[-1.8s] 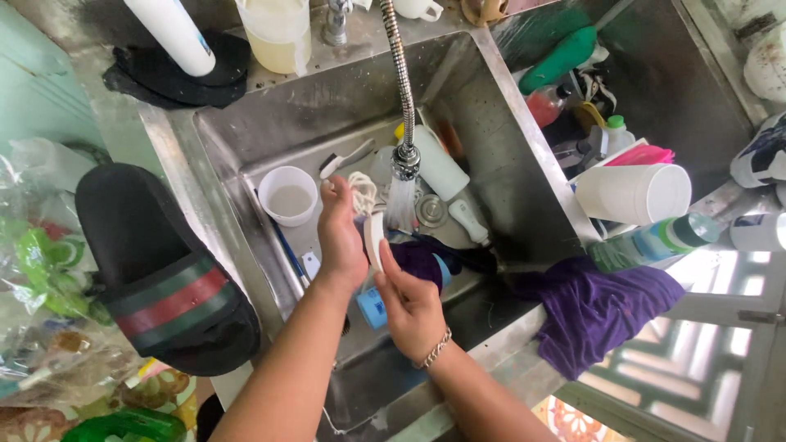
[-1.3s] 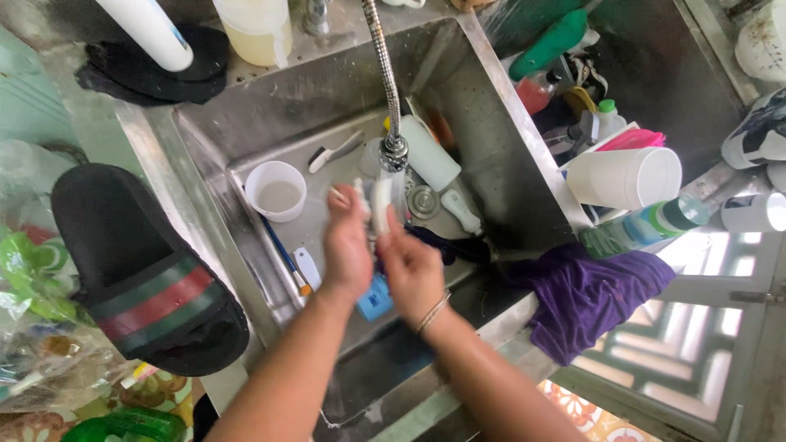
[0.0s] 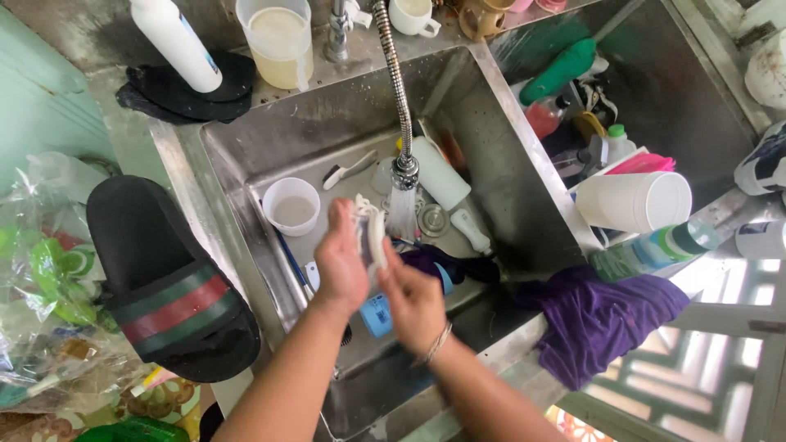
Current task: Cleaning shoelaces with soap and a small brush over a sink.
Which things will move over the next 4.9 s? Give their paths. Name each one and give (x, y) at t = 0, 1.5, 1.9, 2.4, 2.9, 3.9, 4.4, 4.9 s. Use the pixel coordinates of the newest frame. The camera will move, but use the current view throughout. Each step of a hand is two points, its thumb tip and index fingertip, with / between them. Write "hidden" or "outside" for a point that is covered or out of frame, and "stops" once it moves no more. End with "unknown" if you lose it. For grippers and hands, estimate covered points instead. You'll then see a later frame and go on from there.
white shoelace bundle: (364, 209) (364, 227) (371, 231) (372, 234) (362, 231) (402, 211) (435, 216) (408, 218)
small white scrub brush with dark bristles: (373, 239) (390, 220) (392, 213) (394, 215) (381, 252) (438, 245) hidden hidden
left hand: (330, 205)/(348, 202) (338, 213)/(369, 206) (346, 212)/(378, 206) (342, 217)/(385, 213) (320, 219)/(382, 214) (313, 201)/(396, 174) (364, 204)/(428, 193) (440, 245)/(423, 189)
right hand: (378, 274)/(381, 246) (385, 263)/(387, 263) (396, 257)/(395, 238) (390, 260)/(392, 230) (381, 291)/(383, 257) (440, 258)/(444, 243) (439, 214)/(436, 197) (427, 218)/(415, 207)

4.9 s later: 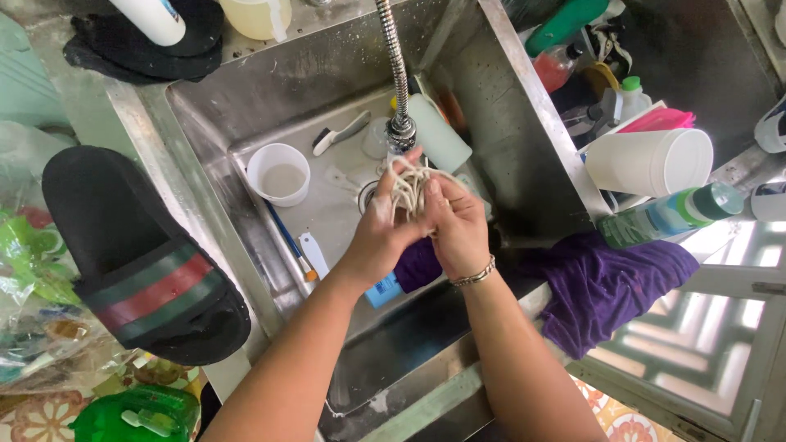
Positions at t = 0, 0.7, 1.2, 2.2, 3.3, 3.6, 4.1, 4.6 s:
white shoelace bundle: (409, 188) (354, 195) (340, 175) (330, 171) (361, 187) (365, 189) (371, 190) (383, 206)
small white scrub brush with dark bristles: hidden hidden hidden (277, 177) (406, 197) (401, 217) (382, 226) (408, 191)
left hand: (444, 218)/(425, 156) (328, 166)/(320, 158) (280, 156)/(318, 128) (252, 160)/(313, 123) (362, 190)/(398, 186) (360, 193)/(394, 202) (345, 190)/(394, 201) (403, 208)/(412, 196)
right hand: (429, 187)/(417, 176) (418, 190)/(415, 188) (394, 183)/(396, 172) (322, 182)/(332, 143) (403, 240)/(402, 221) (403, 248)/(407, 212) (394, 261)/(394, 248) (417, 233)/(421, 201)

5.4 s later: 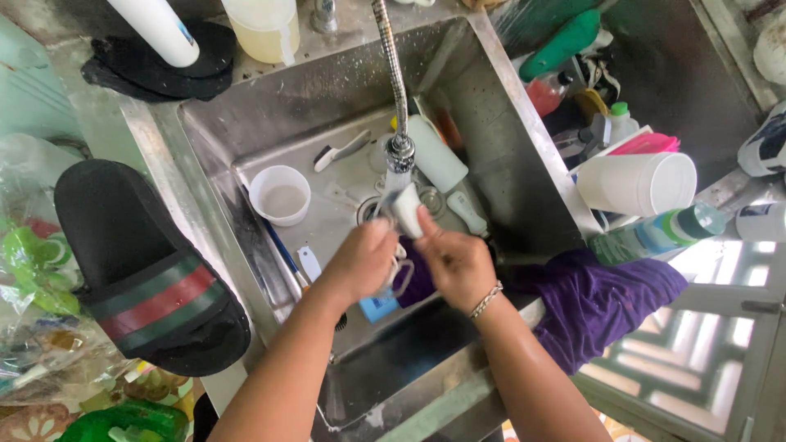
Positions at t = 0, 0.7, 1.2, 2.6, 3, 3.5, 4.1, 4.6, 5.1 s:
white shoelace bundle: (395, 264) (395, 254) (380, 245) (387, 244) (372, 242) (397, 223) (419, 224) (460, 213) (416, 241)
small white scrub brush with dark bristles: (405, 211) (406, 217) (400, 226) (410, 209) (386, 231) (455, 199) (461, 209) (463, 219) (466, 230)
left hand: (397, 232)/(395, 245) (392, 245)/(384, 252) (384, 237)/(396, 221) (386, 237)/(398, 220) (371, 240)/(403, 208) (366, 201)/(402, 188) (326, 189)/(434, 187) (365, 209)/(449, 193) (394, 200)/(432, 187)
right hand: (416, 246)/(416, 213) (418, 251)/(414, 225) (418, 256)/(425, 254) (424, 251)/(422, 229) (417, 257)/(411, 227) (462, 215)/(472, 187) (451, 242)/(454, 212) (464, 184)/(458, 171) (475, 180)/(453, 225)

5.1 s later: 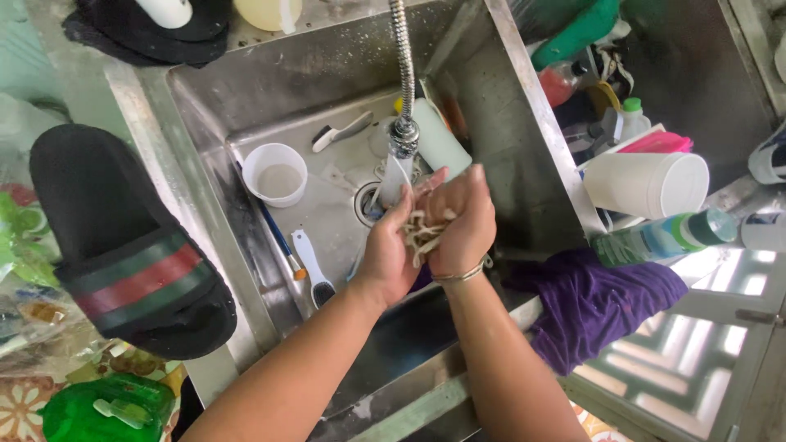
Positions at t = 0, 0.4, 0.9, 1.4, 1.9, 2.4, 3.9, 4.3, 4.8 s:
white shoelace bundle: (424, 231) (368, 177) (318, 185) (275, 192) (388, 212) (419, 244) hidden hidden (413, 266)
left hand: (404, 186)/(443, 174) (334, 187)/(374, 156) (339, 168)/(313, 149) (326, 155)/(327, 146) (303, 164)/(346, 143) (393, 202)/(441, 188) (385, 208)/(430, 188) (375, 201)/(437, 181) (406, 223)/(442, 202)
right hand: (490, 170)/(465, 216) (348, 171)/(347, 169) (265, 146)/(258, 138) (283, 168)/(276, 157) (395, 220)/(377, 185) (416, 258)/(428, 228) (379, 256)/(384, 211) (380, 225)/(386, 189) (403, 238)/(417, 178)

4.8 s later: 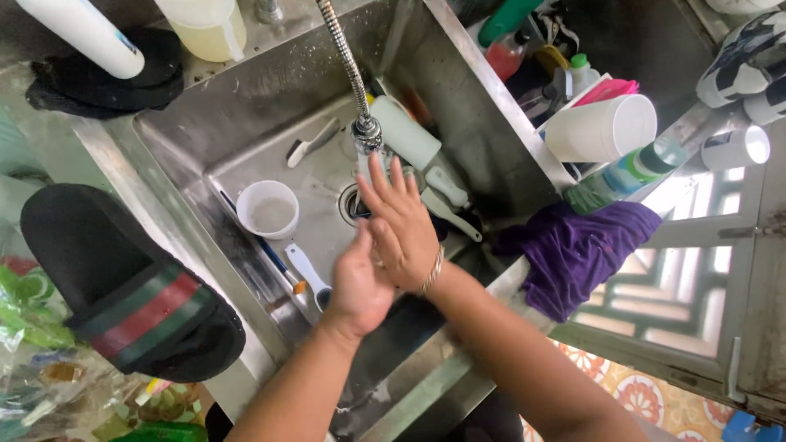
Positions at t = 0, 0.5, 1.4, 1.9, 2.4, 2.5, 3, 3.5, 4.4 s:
white shoelace bundle: (379, 260) hidden hidden hidden hidden hidden (378, 237) (420, 195) (371, 172)
left hand: (364, 222)/(397, 196) (336, 226)/(388, 195) (358, 217)/(401, 201) (389, 239)/(419, 210) (366, 220)/(400, 200) (350, 224)/(408, 198) (360, 222)/(391, 208) (317, 213)/(341, 207) (335, 210)/(344, 205)
right hand: (363, 235)/(364, 178) (343, 277)/(331, 227) (371, 254)/(363, 206) (355, 267)/(347, 207) (376, 271)/(363, 229) (357, 282)/(342, 235) (368, 253)/(360, 212) (449, 158)/(436, 195) (385, 124)/(364, 143)

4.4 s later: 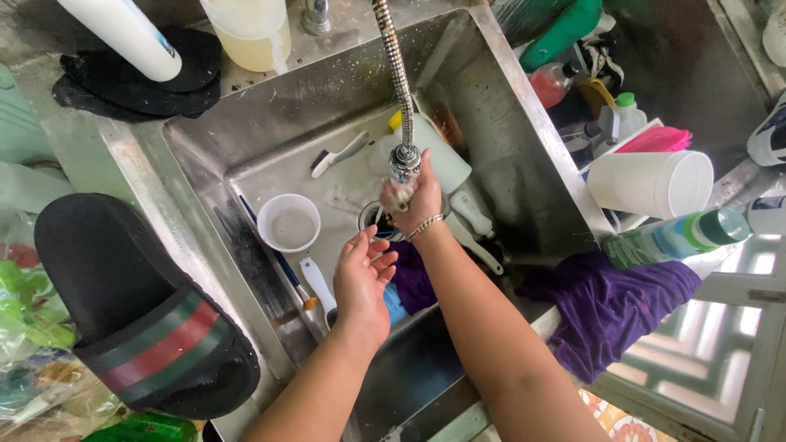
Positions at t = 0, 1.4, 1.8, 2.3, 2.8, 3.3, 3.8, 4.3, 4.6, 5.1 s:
white shoelace bundle: (402, 193) (400, 246) (395, 255) (363, 271) (346, 251) (334, 249) (335, 218) (354, 240) (365, 238) (375, 238)
small white scrub brush with dark bristles: (473, 243) hidden hidden (439, 205) (293, 214) (333, 236) (387, 265) (398, 252) (399, 260) (389, 276)
left hand: (363, 235)/(373, 229) (304, 222)/(401, 180) (357, 227)/(402, 191) (327, 218)/(354, 245) (280, 227)/(333, 213) (248, 235)/(326, 168) (353, 213)/(369, 199) (355, 235)/(381, 228) (348, 234)/(387, 228) (356, 233)/(395, 240)
right hand: (422, 145)/(398, 163) (391, 230)/(410, 208) (423, 222)/(452, 203) (432, 218)/(446, 223) (373, 256)/(367, 239) (326, 249)/(313, 226) (406, 288)/(398, 263) (403, 299)/(402, 275) (408, 311)/(409, 317) (406, 315)/(395, 303)

